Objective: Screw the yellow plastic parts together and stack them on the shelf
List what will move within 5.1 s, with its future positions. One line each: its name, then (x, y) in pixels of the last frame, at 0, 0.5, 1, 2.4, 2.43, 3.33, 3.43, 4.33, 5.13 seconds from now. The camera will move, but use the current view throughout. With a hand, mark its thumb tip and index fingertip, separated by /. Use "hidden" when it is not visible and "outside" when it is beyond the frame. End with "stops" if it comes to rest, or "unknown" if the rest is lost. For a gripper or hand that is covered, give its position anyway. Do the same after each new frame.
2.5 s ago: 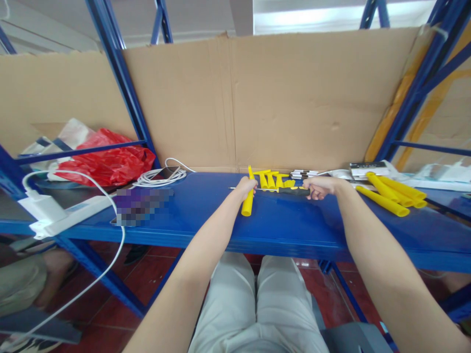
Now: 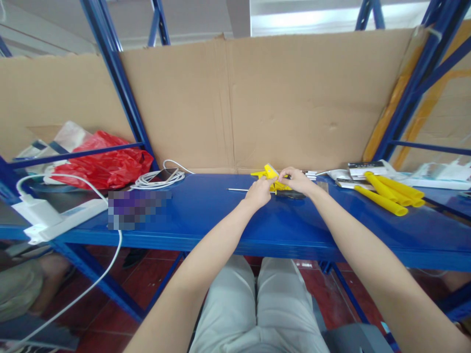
yellow plastic scraper with tube handle: (269, 178) (269, 178) (266, 175) (259, 189) (260, 189) (264, 193) stops
left hand: (265, 189)/(278, 179) (265, 188)/(277, 179) (262, 185)/(273, 173) (264, 186)/(263, 165) (264, 187)/(263, 166) (274, 187)/(274, 171) stops
right hand: (280, 180)/(280, 182) (275, 179)/(278, 181) (275, 173)/(280, 172) (316, 182)/(311, 182) (316, 183)/(311, 183) (313, 187)/(311, 189) (313, 187)/(311, 189) (311, 187)/(311, 187) (306, 180)/(302, 182)

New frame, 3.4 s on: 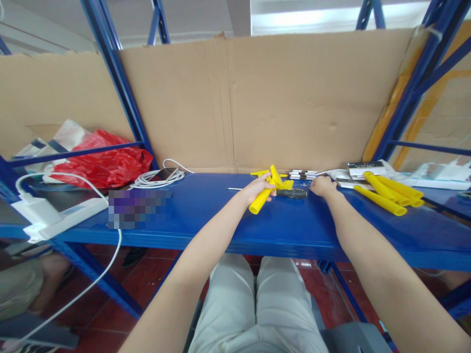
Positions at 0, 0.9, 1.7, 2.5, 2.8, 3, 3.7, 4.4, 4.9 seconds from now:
yellow plastic scraper with tube handle: (265, 192) (267, 194) (266, 194) (266, 195) (265, 197) (264, 197) (258, 188) (254, 186) (255, 191)
long screwdriver with black and yellow handle: (278, 193) (278, 193) (278, 193) (278, 193) (278, 193) (278, 193) (278, 193) (294, 165) (324, 164)
left hand: (275, 187)/(275, 172) (276, 191)/(277, 173) (276, 189)/(277, 172) (277, 192)/(279, 173) (278, 195)/(278, 174) (277, 195)/(277, 174) (264, 181)/(262, 167) (258, 179)/(251, 166) (260, 184)/(255, 171)
right hand: (312, 187)/(310, 188) (311, 186)/(311, 187) (306, 180)/(302, 182) (280, 175)/(282, 178) (279, 176)/(280, 175) (276, 176)/(278, 170) (291, 200)/(298, 196) (310, 143)/(316, 155) (353, 147)/(354, 157)

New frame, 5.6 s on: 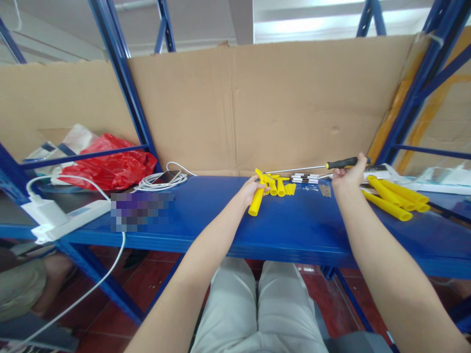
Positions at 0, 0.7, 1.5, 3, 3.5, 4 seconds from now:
long screwdriver with black and yellow handle: (324, 166) (325, 166) (324, 166) (304, 161) stops
left hand: (265, 187)/(261, 173) (265, 188)/(263, 174) (266, 188)/(264, 173) (259, 183)/(252, 172) (256, 187)/(252, 175) (255, 188)/(252, 176)
right hand: (358, 155)/(357, 161) (358, 156)/(359, 161) (355, 156)/(356, 162) (347, 152)/(342, 158) (340, 146)/(338, 156) (339, 146)/(343, 160)

